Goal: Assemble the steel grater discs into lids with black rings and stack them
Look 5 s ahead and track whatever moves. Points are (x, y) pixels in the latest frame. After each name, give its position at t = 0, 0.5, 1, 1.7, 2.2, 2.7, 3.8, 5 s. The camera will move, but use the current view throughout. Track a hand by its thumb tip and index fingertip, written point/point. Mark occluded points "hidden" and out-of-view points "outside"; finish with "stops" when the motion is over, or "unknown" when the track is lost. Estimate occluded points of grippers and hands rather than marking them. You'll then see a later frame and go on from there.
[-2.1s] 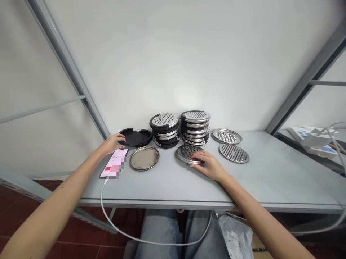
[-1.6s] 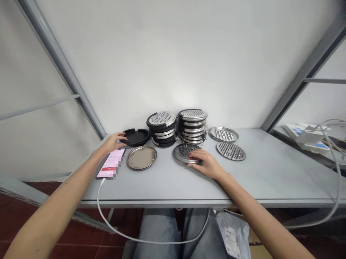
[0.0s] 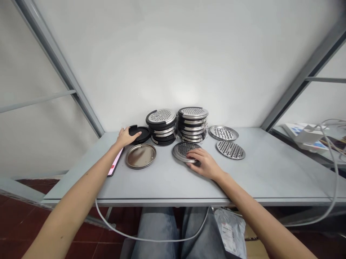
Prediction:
right hand: (188, 164)/(186, 158) (189, 164)/(186, 159) (189, 164)/(186, 159) (191, 164)/(184, 160) (187, 167)/(182, 162) (140, 145)/(144, 137) (136, 143)/(138, 135) (201, 145)/(196, 143)

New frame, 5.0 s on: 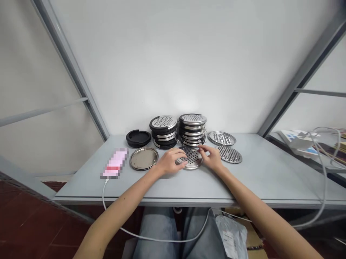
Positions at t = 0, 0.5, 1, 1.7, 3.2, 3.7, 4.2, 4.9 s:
left hand: (187, 164)/(188, 160) (184, 170)/(184, 156) (185, 175)/(180, 151) (185, 166)/(182, 153) stops
right hand: (200, 149)/(196, 147) (194, 155)/(191, 152) (191, 173)/(187, 151) (190, 165)/(188, 152) (189, 167)/(184, 158) (188, 166)/(183, 158) (188, 168)/(183, 161) (188, 164)/(184, 157)

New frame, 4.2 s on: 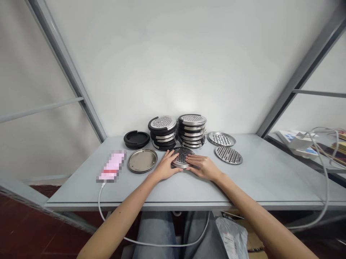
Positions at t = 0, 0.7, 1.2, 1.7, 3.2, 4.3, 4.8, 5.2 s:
rimmed steel grater disc: (183, 157) (184, 156) (187, 152) (189, 152) (228, 135) (222, 137) stops
right hand: (188, 170)/(183, 162) (189, 165)/(184, 158) (197, 155)/(194, 151) (201, 152)/(199, 148) (234, 138)/(236, 141) (236, 142)/(239, 141) (234, 146)/(235, 146) (231, 148)/(232, 149)

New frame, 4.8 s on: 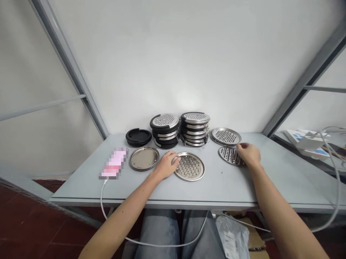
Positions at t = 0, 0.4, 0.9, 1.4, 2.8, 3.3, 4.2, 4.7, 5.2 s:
left hand: (179, 158)/(181, 158) (181, 159)/(181, 156) (181, 159)/(182, 158) (180, 159)/(180, 154) (181, 165)/(181, 157) (179, 165)/(180, 158) (180, 166)/(182, 159) (180, 166)/(182, 159) (178, 162)/(179, 155)
right hand: (238, 145)/(239, 145) (235, 147)/(236, 148) (227, 156)/(232, 145) (227, 158)/(232, 147) (192, 157)/(189, 158) (193, 157)/(189, 157) (195, 157)/(193, 158) stops

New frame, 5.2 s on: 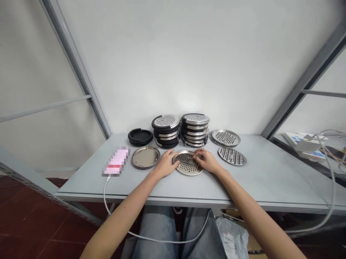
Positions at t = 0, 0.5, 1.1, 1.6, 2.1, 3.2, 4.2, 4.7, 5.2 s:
left hand: (178, 162)/(179, 154) (186, 175)/(183, 156) (185, 181)/(182, 151) (185, 182)/(184, 152) (185, 183)/(185, 155) (185, 183)/(185, 154) (177, 164)/(183, 156) stops
right hand: (195, 157)/(193, 158) (195, 155)/(193, 152) (196, 153)/(194, 147) (195, 155)/(193, 155) (194, 158)/(193, 160) (196, 159)/(195, 161) (196, 159)/(193, 160) (196, 158)/(193, 159) (195, 158)/(191, 155)

